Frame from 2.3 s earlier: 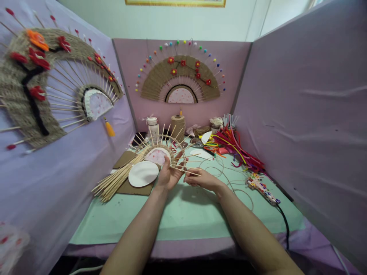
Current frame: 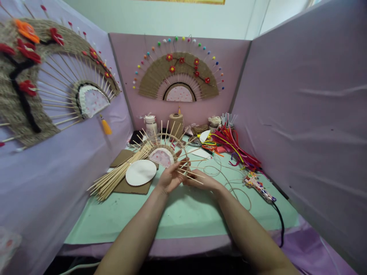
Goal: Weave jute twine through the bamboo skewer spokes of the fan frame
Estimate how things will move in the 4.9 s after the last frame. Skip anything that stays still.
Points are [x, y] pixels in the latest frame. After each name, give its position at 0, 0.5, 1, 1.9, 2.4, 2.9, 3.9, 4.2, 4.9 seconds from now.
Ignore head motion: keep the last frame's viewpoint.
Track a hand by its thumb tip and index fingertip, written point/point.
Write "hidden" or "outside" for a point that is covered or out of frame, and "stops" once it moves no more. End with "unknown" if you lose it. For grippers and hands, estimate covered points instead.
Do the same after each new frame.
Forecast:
bamboo skewer fan frame: [165, 149] [163, 149] [167, 150] [168, 149] [165, 148] [156, 148] [161, 150] [162, 150] [157, 148]
jute twine strand: [220, 171] [219, 170] [221, 170] [221, 171] [220, 171] [219, 171] [219, 172] [219, 172] [212, 176]
left hand: [180, 162]/[182, 152] [179, 160]/[183, 153] [183, 163]/[185, 154] [185, 163]/[185, 158] [182, 161]/[187, 154] [175, 157]/[177, 151] [177, 157]/[178, 154] [179, 159]/[181, 157] [175, 158]/[177, 155]
right hand: [185, 183]/[185, 185] [190, 172]/[187, 169] [195, 163]/[194, 159] [192, 163]/[193, 165] [193, 167]/[190, 163] [188, 172]/[186, 169] [186, 165]/[188, 168] [189, 162]/[190, 165] [195, 167]/[196, 168]

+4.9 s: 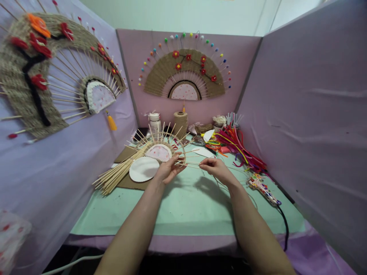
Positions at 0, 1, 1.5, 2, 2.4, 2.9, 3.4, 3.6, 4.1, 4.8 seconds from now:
bamboo skewer fan frame: [161, 145] [179, 151] [168, 146] [182, 151] [184, 153] [183, 151] [182, 151] [181, 150] [184, 152] [191, 156]
jute twine strand: [216, 176] [226, 174] [217, 172] [210, 169] [209, 169] [209, 168] [209, 167] [212, 169] [215, 166] [236, 186]
left hand: [179, 155]/[180, 153] [191, 166]/[195, 162] [184, 161]/[187, 158] [191, 169]/[195, 165] [193, 171]/[196, 167] [192, 170]/[196, 166] [191, 170]/[193, 166] [190, 169]/[191, 164] [190, 172]/[191, 167] [197, 179]/[200, 176]
right hand: [199, 165]/[200, 167] [199, 158]/[200, 161] [208, 158]/[208, 159] [205, 156]/[206, 159] [202, 157]/[203, 160] [205, 156]/[206, 159] [204, 156]/[206, 159] [209, 155]/[208, 156] [219, 153]/[218, 155] [208, 155]/[207, 158]

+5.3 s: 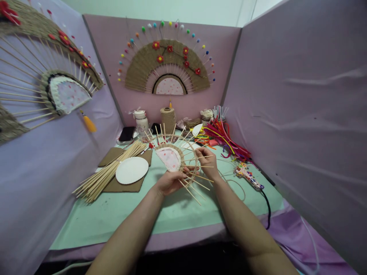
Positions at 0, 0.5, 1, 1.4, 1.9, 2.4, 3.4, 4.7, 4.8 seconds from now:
bamboo skewer fan frame: [178, 154] [178, 153] [179, 154] [179, 155] [180, 155] [179, 154] [179, 158] [189, 172] [189, 174]
jute twine strand: [224, 177] [226, 177] [227, 176] [227, 176] [228, 177] [205, 161] [208, 165] [228, 173] [228, 174]
left hand: [187, 177]/[188, 173] [187, 177]/[188, 173] [188, 179]/[193, 156] [185, 179]/[191, 155] [182, 179]/[191, 161] [178, 179]/[189, 161] [169, 179]/[183, 167] [182, 164]/[182, 164] [181, 165]/[182, 164]
right hand: [196, 150]/[195, 154] [198, 148]/[198, 153] [198, 149]/[198, 151] [197, 150]/[197, 152] [200, 149]/[201, 152] [204, 148]/[206, 151] [204, 153]/[206, 156] [197, 151]/[196, 155] [197, 151]/[197, 156]

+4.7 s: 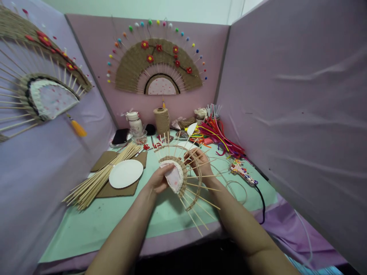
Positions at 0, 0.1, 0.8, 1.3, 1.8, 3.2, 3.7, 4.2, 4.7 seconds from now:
bamboo skewer fan frame: [183, 173] [183, 175] [179, 178] [176, 182] [171, 183] [182, 185] [186, 179] [184, 182] [173, 183]
jute twine strand: [221, 172] [221, 172] [222, 172] [221, 174] [205, 175] [225, 177] [225, 178] [223, 176] [211, 169]
left hand: [176, 165]/[176, 164] [175, 166]/[175, 165] [169, 168]/[175, 164] [153, 164]/[177, 165] [150, 164]/[169, 172] [168, 175]/[188, 172] [180, 169]/[182, 169] [177, 164]/[173, 158] [164, 157]/[171, 155]
right hand: [189, 151]/[190, 155] [190, 151]/[190, 156] [190, 154]/[191, 156] [188, 156]/[190, 158] [196, 164]/[195, 156] [187, 156]/[187, 156] [189, 152]/[191, 153] [185, 154]/[187, 156] [170, 157]/[171, 159]

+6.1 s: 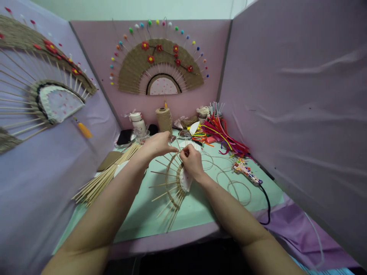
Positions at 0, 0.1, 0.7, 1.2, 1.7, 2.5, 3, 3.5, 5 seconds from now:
bamboo skewer fan frame: [177, 180] [176, 177] [171, 169] [169, 171] [171, 178] [173, 164] [176, 143] [186, 133] [158, 160]
jute twine strand: [222, 173] [224, 173] [224, 171] [225, 172] [227, 169] [230, 167] [221, 169] [217, 168] [189, 178]
left hand: [179, 151]/[173, 141] [181, 151]/[178, 141] [177, 154]/[176, 151] [176, 154]/[174, 153] [178, 161]/[177, 161] [178, 149]/[179, 148] [172, 134]/[179, 130] [177, 130]/[181, 127] [132, 125]/[140, 118]
right hand: [182, 151]/[183, 154] [184, 150]/[185, 152] [184, 150]/[185, 151] [182, 149]/[183, 152] [184, 141]/[184, 144] [192, 150]/[194, 153] [217, 134]/[215, 137] [215, 138]/[214, 133] [164, 137]/[173, 140]

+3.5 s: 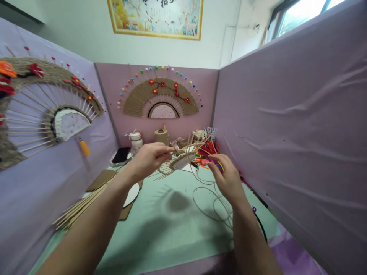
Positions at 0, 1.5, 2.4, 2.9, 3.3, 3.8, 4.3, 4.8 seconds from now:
bamboo skewer fan frame: [181, 157] [153, 182] [147, 183] [149, 184] [150, 189] [148, 190] [157, 192] [163, 195]
jute twine strand: [209, 192] [181, 202] [171, 212] [173, 213] [175, 214] [180, 191] [196, 200] [200, 202]
left hand: [173, 154]/[177, 151] [134, 148]/[141, 141] [138, 155]/[147, 147] [139, 155]/[148, 150] [148, 153]/[152, 152] [149, 157]/[154, 152] [162, 162]/[164, 157] [172, 168]/[172, 164]
right hand: [207, 162]/[206, 158] [161, 159]/[169, 163] [157, 155]/[166, 160] [158, 156]/[165, 160] [158, 154]/[162, 155] [173, 154]/[178, 155] [177, 142]/[181, 144] [170, 138]/[171, 142]

